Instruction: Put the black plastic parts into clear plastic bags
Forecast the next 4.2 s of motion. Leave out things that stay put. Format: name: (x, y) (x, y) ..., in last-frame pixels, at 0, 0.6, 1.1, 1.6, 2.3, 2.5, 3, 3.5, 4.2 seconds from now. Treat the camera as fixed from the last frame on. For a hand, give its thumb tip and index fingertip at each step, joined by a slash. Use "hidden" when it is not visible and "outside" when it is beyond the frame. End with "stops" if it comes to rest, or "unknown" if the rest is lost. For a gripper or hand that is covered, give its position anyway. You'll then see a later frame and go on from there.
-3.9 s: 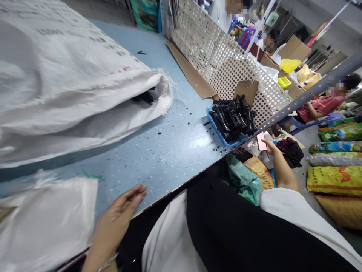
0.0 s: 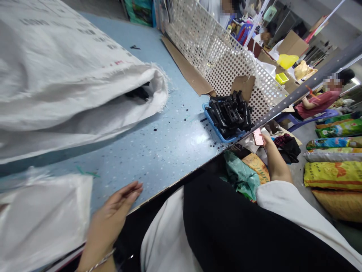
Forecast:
right hand: (257, 132)/(255, 133) (258, 131)/(256, 133) (256, 133)/(255, 134) (257, 136)/(257, 134) (260, 138)/(259, 134) (261, 140)/(258, 133) (262, 141)/(258, 133) (261, 140)/(258, 133) (257, 136)/(258, 133)

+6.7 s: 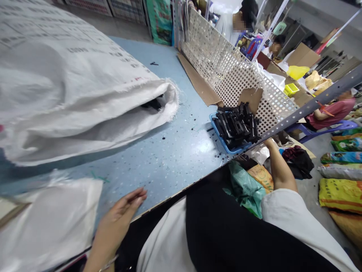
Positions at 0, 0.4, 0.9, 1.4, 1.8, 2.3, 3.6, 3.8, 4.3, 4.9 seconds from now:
black plastic part: hidden hidden hidden hidden hidden hidden (147, 106) (145, 141) (133, 172) (125, 174)
left hand: (144, 196)/(143, 191) (143, 197)/(141, 192) (144, 197)/(142, 192) (143, 199)/(141, 193) (144, 200)/(142, 193) (144, 202)/(141, 194) (107, 209)/(116, 197) (135, 174)/(136, 164) (130, 168)/(147, 158) (132, 162)/(142, 161)

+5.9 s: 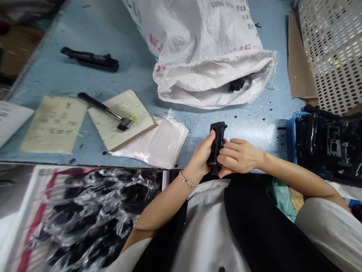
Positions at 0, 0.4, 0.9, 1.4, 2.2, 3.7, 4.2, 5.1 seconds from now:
black plastic part: (217, 147) (194, 128) (203, 136) (219, 138) stops
black plastic part: hidden hidden (237, 92) (218, 147) (189, 144) (190, 146) (201, 144) (209, 141)
black plastic part: hidden hidden (229, 85) (229, 85) (235, 97) (226, 133) stops
black plastic part: hidden hidden hidden hidden hidden hidden (243, 76) (232, 90)
left hand: (216, 127)/(223, 140) (206, 129)/(189, 119) (206, 129)/(202, 120) (223, 138)/(222, 138) (186, 135)/(181, 127) (186, 139)/(179, 128) (199, 137)/(195, 124) (231, 104)/(231, 92)
right hand: (217, 171)/(220, 162) (214, 131)/(217, 140) (240, 97)/(241, 105) (225, 129)/(225, 126) (229, 104)/(236, 100) (232, 87)/(232, 90) (249, 75)/(245, 74) (245, 98)/(242, 92)

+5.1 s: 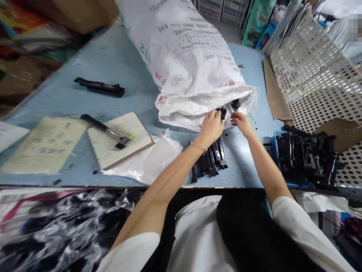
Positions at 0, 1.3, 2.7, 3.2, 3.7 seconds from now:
black plastic part: (198, 168) (198, 168) (198, 168) (198, 168) (206, 158)
black plastic part: (221, 154) (221, 154) (221, 154) (228, 151) (236, 157)
black plastic part: (222, 114) (198, 155) (185, 161) (191, 157) (193, 156)
left hand: (221, 125)/(220, 116) (204, 155)/(196, 144) (190, 160)/(181, 151) (194, 151)/(184, 139) (217, 167)/(204, 147)
right hand: (233, 120)/(230, 115) (209, 157)/(213, 164) (200, 178)/(203, 182) (223, 159)/(229, 145) (229, 138)/(230, 135)

